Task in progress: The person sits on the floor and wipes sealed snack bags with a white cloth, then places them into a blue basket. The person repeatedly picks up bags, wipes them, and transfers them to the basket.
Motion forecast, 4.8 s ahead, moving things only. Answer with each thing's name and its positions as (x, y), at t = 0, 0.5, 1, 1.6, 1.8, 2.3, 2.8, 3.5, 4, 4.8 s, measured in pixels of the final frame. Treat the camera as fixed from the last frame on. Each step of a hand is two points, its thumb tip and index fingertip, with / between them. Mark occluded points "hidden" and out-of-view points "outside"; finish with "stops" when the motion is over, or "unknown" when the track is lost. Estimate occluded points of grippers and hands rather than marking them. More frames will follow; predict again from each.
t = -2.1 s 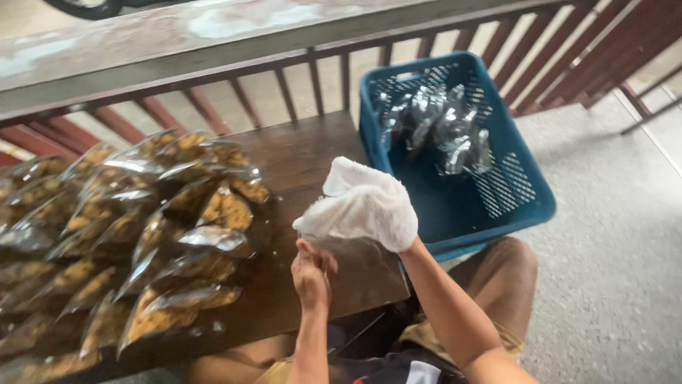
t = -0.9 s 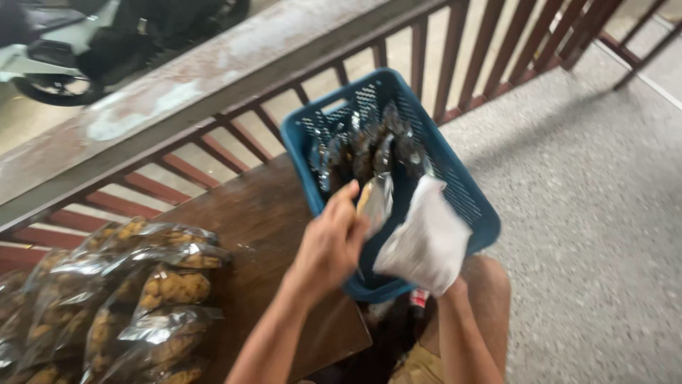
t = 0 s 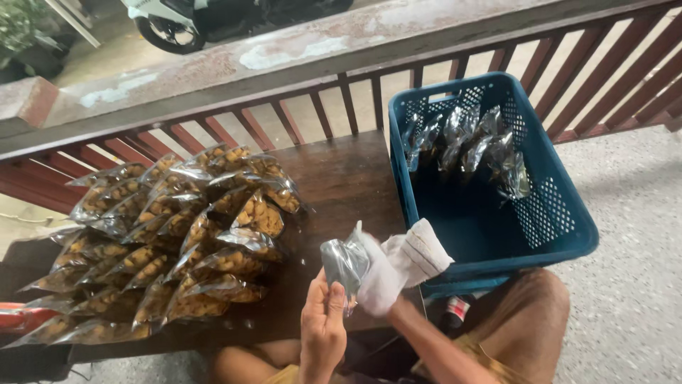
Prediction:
white cloth: (400, 265) (376, 275) (367, 286) (348, 281) (365, 286) (360, 290) (362, 292) (347, 289) (277, 281) (448, 280)
sealed foil snack bag: (345, 267) (336, 274) (296, 284) (323, 288) (327, 287) (327, 272) (319, 280) (301, 287) (230, 285) (251, 270)
left hand: (340, 281)/(339, 260) (309, 289)/(322, 288) (309, 274)/(294, 261) (333, 287)/(324, 271) (344, 289)/(329, 274) (331, 260)/(326, 268) (337, 260)/(332, 263) (303, 267)/(309, 271) (287, 295)/(274, 293) (412, 214)/(414, 225)
right hand: (354, 245)/(358, 228) (351, 276)/(361, 236) (350, 290)/(340, 265) (336, 281)/(328, 262) (347, 280)/(336, 260) (353, 283)/(341, 263) (354, 284)/(346, 271) (338, 281)/(330, 272) (264, 282)/(258, 271) (456, 275)/(440, 257)

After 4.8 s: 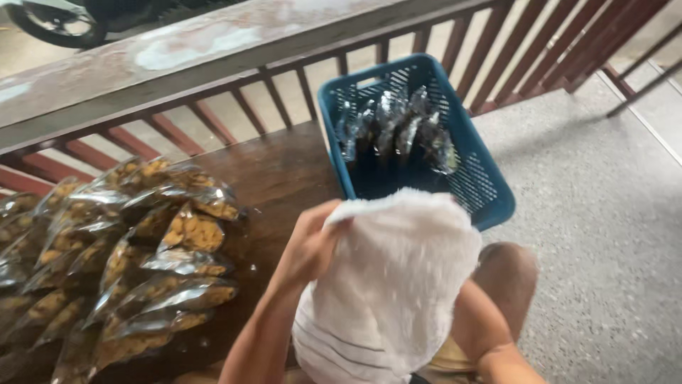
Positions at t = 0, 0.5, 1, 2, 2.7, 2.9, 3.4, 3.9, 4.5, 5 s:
white cloth: (389, 283) (489, 205) (510, 185) (322, 295) (318, 314) (332, 285) (321, 280) (328, 292) (328, 293) (331, 287)
sealed foil snack bag: (442, 153) (442, 153) (450, 156) (270, 290) (262, 294) (276, 286) (283, 286) (277, 278) (274, 286) (269, 290)
left hand: (347, 221)/(351, 231) (440, 162)/(451, 155) (440, 156)/(441, 144) (262, 293)/(256, 267) (268, 296)/(259, 260) (285, 287)/(263, 276) (296, 289)/(282, 273) (283, 273)/(280, 276) (290, 276)/(287, 272) (283, 275)/(280, 270)
right hand: (395, 277)/(380, 260) (466, 178)/(472, 168) (478, 147)/(490, 139) (261, 285)/(271, 267) (279, 330)/(261, 304) (296, 294)/(288, 269) (294, 284)/(281, 276) (305, 287)/(279, 262) (288, 285)/(287, 273) (301, 281)/(294, 273)

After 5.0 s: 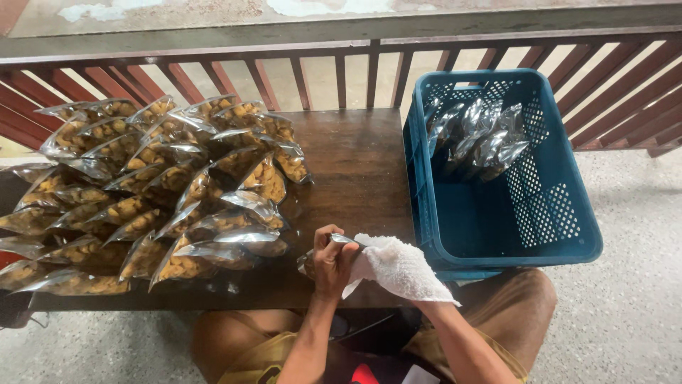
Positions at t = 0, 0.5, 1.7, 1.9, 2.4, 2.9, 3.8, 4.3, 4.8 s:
white cloth: (399, 269) (402, 265) (387, 254) (388, 244) (322, 199) (519, 208) (534, 213) (428, 259) (405, 294)
sealed foil snack bag: (332, 254) (333, 253) (336, 248) (341, 227) (292, 179) (294, 185) stops
sealed foil snack bag: (461, 151) (461, 151) (461, 151) (461, 151) (461, 151) (461, 151) (491, 183) (386, 240) (350, 263)
left hand: (357, 244)/(350, 239) (360, 245)/(355, 242) (343, 242)/(347, 242) (324, 218)/(329, 215) (310, 235)/(311, 227) (445, 190)/(430, 197) (486, 198)/(488, 186) (387, 249)/(398, 223) (353, 271)/(342, 217)
right hand: (371, 255)/(363, 245) (370, 255)/(371, 250) (357, 254)/(353, 242) (361, 234)/(357, 223) (293, 192)/(296, 182) (522, 193)/(537, 168) (493, 181)/(516, 156) (375, 254)/(392, 215) (356, 284)/(348, 274)

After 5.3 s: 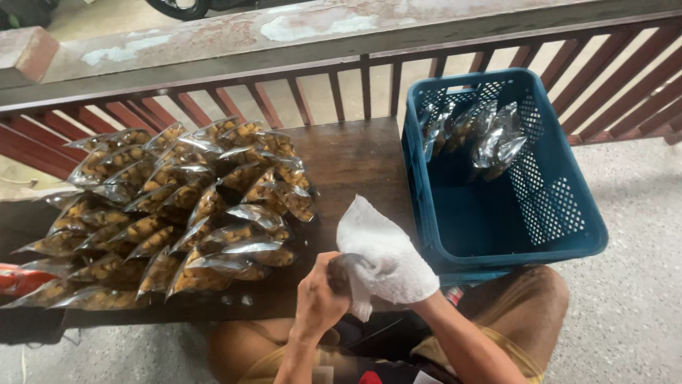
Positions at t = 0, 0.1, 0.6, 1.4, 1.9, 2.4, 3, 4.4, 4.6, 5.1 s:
white cloth: (384, 256) (395, 267) (395, 267) (381, 278) (390, 263) (368, 248) (411, 228) (439, 238) (393, 277) (381, 252)
sealed foil snack bag: (346, 273) (340, 271) (338, 255) (331, 254) (339, 254) (316, 231) (297, 208) stops
sealed foil snack bag: (429, 140) (429, 140) (429, 140) (429, 140) (429, 140) (429, 140) (429, 140) (415, 232) (368, 260) (346, 245)
left hand: (356, 281)/(339, 254) (355, 280)/(337, 260) (344, 257)/(326, 238) (341, 249)/(341, 246) (351, 251)/(352, 245) (309, 249)/(305, 240) (350, 249)/(353, 241) (410, 253)/(405, 259) (373, 262)/(367, 238) (346, 257)/(350, 256)
right hand: (359, 266)/(355, 250) (363, 269)/(355, 257) (373, 265)/(361, 248) (350, 268)/(350, 233) (365, 255)/(357, 242) (337, 241)/(333, 232) (409, 219)/(399, 203) (396, 239)/(404, 221) (372, 243)/(364, 231) (352, 229)/(346, 216)

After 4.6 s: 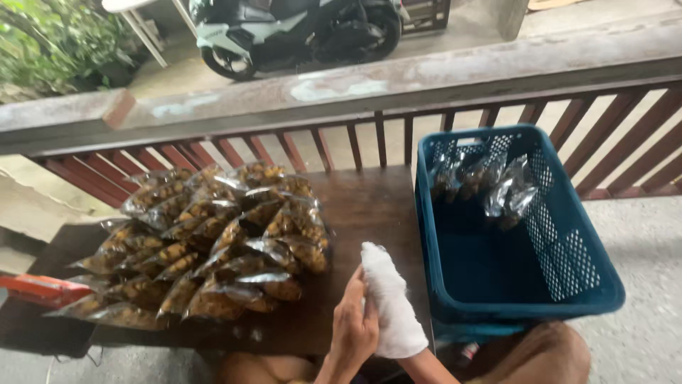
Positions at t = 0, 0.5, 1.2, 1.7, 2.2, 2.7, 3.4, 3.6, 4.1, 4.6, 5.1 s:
white cloth: (390, 301) (377, 275) (403, 286) (390, 275) (405, 284) (407, 296) (412, 293) (411, 294) (412, 293) (404, 294) (369, 267)
sealed foil snack bag: (364, 283) (346, 268) (351, 273) (349, 293) (359, 288) (361, 280) (362, 284) (362, 284) (362, 283) (347, 299) (321, 261)
left hand: (371, 285)/(366, 263) (348, 280)/(352, 280) (335, 281)/(328, 248) (366, 294)/(353, 274) (376, 297)/(361, 279) (359, 276)/(362, 283) (371, 281)/(368, 275) (367, 279)/(365, 277) (376, 281)/(370, 275) (368, 295)/(367, 281) (336, 288)/(330, 280)
right hand: (371, 268)/(365, 257) (350, 252)/(348, 242) (369, 308)/(365, 282) (358, 285)/(354, 266) (370, 277)/(360, 271) (387, 290)/(372, 268) (383, 283)/(376, 269) (386, 285)/(381, 270) (382, 286)/(378, 277) (379, 299)/(374, 286) (346, 261)/(345, 252)

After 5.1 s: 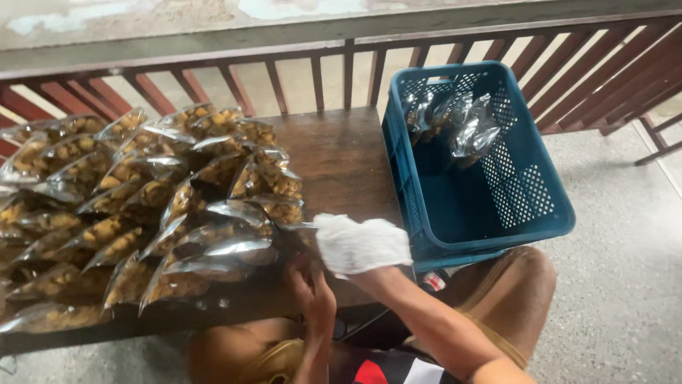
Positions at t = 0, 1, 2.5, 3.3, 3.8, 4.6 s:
white cloth: (360, 243) (603, 196) (391, 270) (391, 291) (389, 261) (397, 273)
sealed foil snack bag: (299, 239) hidden (285, 226) stops
sealed foil snack bag: (464, 140) (464, 140) (369, 233) (341, 274) (338, 287) (345, 261)
left hand: (315, 265)/(307, 256) (465, 221)/(468, 219) (361, 270)/(357, 253) (351, 281)/(331, 229) (360, 283)/(343, 262) (342, 254)/(337, 255)
right hand: (335, 239)/(332, 228) (555, 175)/(554, 150) (351, 275)/(345, 246) (365, 308)/(353, 288) (359, 275)/(349, 253) (372, 270)/(359, 246)

